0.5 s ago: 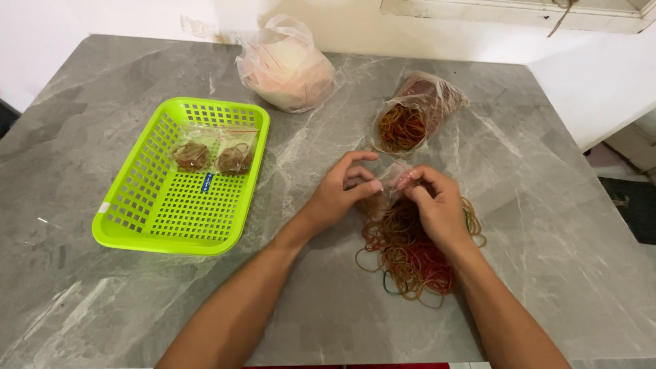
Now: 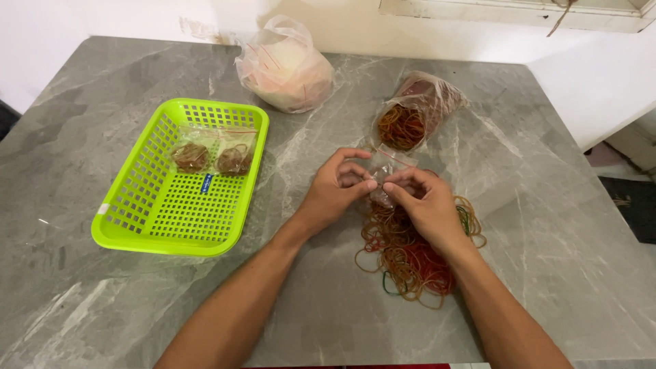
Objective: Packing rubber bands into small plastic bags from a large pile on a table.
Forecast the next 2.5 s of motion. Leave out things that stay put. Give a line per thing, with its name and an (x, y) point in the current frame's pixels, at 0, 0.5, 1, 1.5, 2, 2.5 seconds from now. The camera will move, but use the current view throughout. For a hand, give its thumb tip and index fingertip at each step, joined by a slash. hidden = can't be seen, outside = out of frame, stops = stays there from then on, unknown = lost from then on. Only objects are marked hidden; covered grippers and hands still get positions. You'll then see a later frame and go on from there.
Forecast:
small zip bag of rubber bands: (385, 182) (392, 199) (387, 205) (384, 206) (378, 213) (383, 216)
left hand: (375, 185)/(368, 156) (387, 210)/(385, 181) (384, 183)/(385, 180) (373, 180)/(373, 182) (372, 178)/(376, 183) (378, 183)/(378, 192)
right hand: (385, 185)/(386, 178) (390, 177)/(390, 173) (378, 189)/(381, 183) (379, 182)/(380, 181) (378, 183)/(370, 189) (387, 187)/(379, 200)

